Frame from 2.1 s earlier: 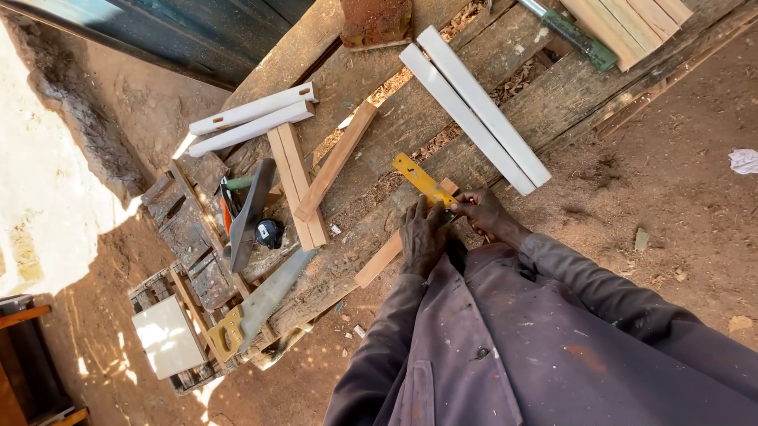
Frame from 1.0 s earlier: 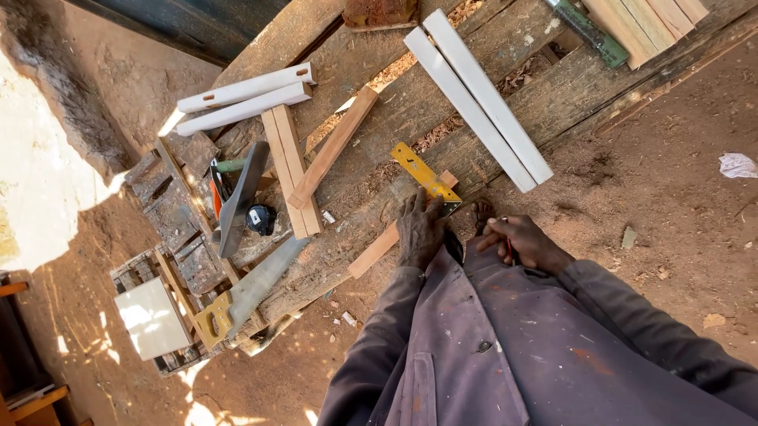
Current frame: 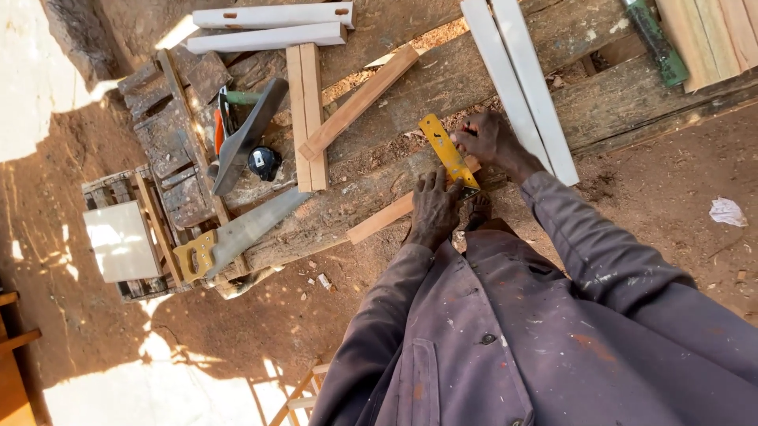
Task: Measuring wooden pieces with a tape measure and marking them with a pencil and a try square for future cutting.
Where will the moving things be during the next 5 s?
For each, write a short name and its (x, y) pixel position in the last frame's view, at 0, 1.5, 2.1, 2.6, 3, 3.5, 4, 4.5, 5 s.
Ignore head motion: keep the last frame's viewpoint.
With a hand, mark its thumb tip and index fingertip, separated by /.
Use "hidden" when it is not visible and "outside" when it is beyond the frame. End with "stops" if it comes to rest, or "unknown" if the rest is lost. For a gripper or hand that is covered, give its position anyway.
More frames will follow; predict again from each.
yellow try square with black handle: (452, 156) (533, 156) (541, 159) (545, 156) (541, 163) (529, 160) (539, 159) (529, 149) (534, 158)
short wooden batten: (411, 202) (411, 205) (411, 210) (348, 111) (348, 101) (356, 88) (346, 79) (347, 81) (355, 84)
short wooden batten: (359, 102) (359, 102) (359, 102) (359, 102) (359, 102) (358, 89) (349, 75) (351, 81) (351, 81)
red pencil: (469, 129) (567, 199) (574, 199) (573, 205) (561, 211) (555, 206) (550, 201) (545, 197) (548, 207)
left hand: (461, 201)/(461, 179) (422, 196)/(427, 180) (419, 203)/(426, 187) (369, 100)/(369, 76) (354, 104)/(341, 79) (371, 91)/(349, 88) (350, 72)/(345, 85) (356, 84)/(336, 75) (351, 78)/(346, 96)
right hand: (451, 136)/(457, 147) (544, 198)/(543, 203) (553, 197)/(551, 198) (549, 198)/(546, 205) (540, 204)/(537, 203) (527, 201)/(525, 200) (531, 200)/(530, 198) (523, 191)/(523, 189) (526, 198)/(525, 199)

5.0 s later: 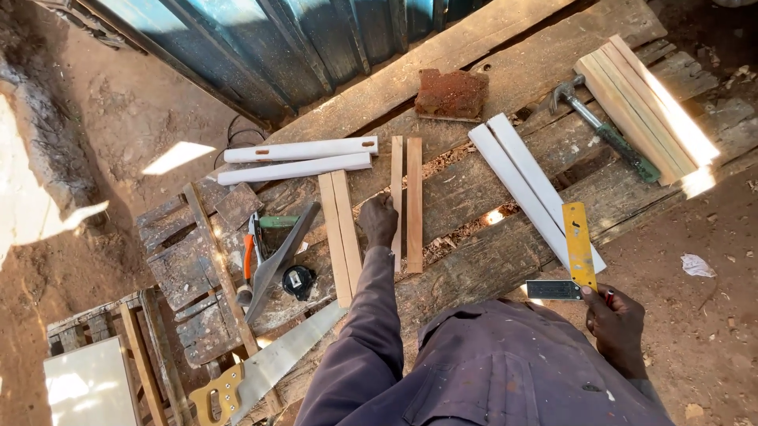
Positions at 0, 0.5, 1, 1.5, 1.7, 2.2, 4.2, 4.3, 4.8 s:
yellow try square with black handle: (580, 253) (575, 250) (582, 256) (573, 251) (578, 255) (572, 249) (633, 188) (635, 193) (639, 181)
short wooden batten: (397, 202) (395, 201) (392, 202) (391, 202) (393, 201) (391, 202) (425, 204) stops
short wooden batten: (415, 205) (413, 199) (407, 199) (404, 200) (407, 201) (401, 203) (440, 204) stops
left hand: (391, 198)/(390, 214) (424, 212)/(416, 210) (419, 214)/(404, 211) (411, 217)/(403, 211) (408, 214)/(407, 216) (414, 214)/(383, 202) unknown
right hand: (585, 290)/(583, 291) (582, 288)/(580, 285) (585, 292)/(583, 291) (580, 288)/(577, 290) (583, 291)/(581, 287) (578, 286)/(577, 282) (652, 211)/(649, 221) (653, 215)/(655, 224) (641, 201)/(652, 206)

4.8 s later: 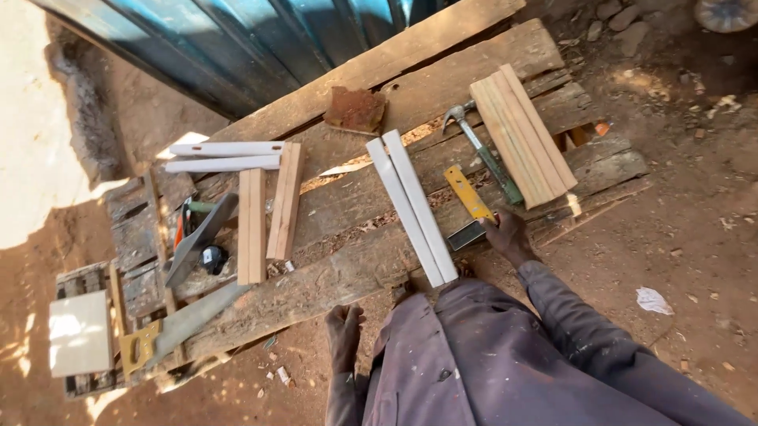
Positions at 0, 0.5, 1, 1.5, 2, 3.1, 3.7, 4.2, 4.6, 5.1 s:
red pencil: hidden (494, 238) (491, 238) (486, 220) (455, 238) (447, 239) (450, 237) hidden hidden hidden
left hand: (356, 303)/(358, 316) (375, 291)/(357, 278) (393, 292)/(369, 284) (395, 290)/(371, 286) (395, 288)/(373, 285) (396, 283)/(366, 279) (398, 284)/(369, 280) (397, 287)/(369, 280) (401, 283)/(371, 278) (396, 280)/(371, 266)
right hand: (479, 217)/(494, 223) (481, 239)/(480, 232) (475, 243)/(472, 240) (472, 224)/(468, 223) (442, 238)/(441, 239) (431, 249)/(444, 238) (433, 244)/(444, 238) (511, 178)/(532, 168) (496, 152)/(546, 128) (502, 151)/(526, 139)

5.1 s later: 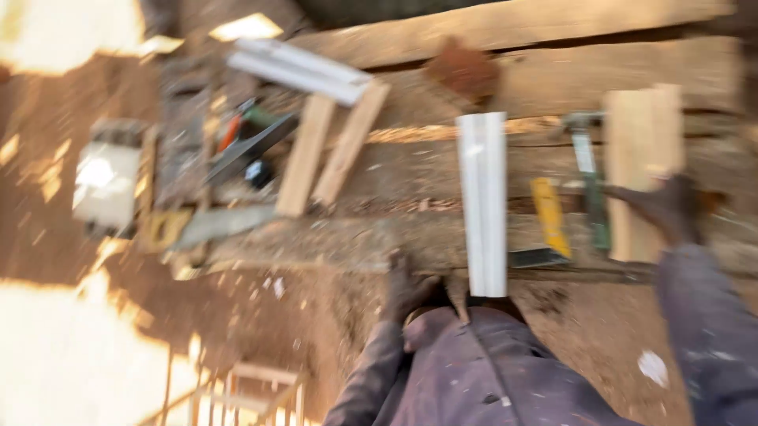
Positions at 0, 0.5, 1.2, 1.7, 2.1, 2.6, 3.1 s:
bundle of wooden battens: (646, 172) (493, 225) (349, 249) (350, 251) (348, 242) (343, 242) (361, 239)
red pencil: hidden hidden hidden (436, 253) (443, 317) (454, 308) (449, 251)
left hand: (435, 279)/(412, 252) (413, 281)/(399, 257) (342, 276)/(319, 239) (345, 268)/(351, 226) (345, 266)/(351, 219) (349, 277)/(346, 218) (364, 259)/(367, 212)
right hand: (606, 190)/(639, 187) (501, 255)/(514, 205) (388, 276)/(367, 224) (414, 245)/(427, 241) (429, 308)/(434, 307) (441, 300)/(443, 300) (431, 252)/(442, 238)

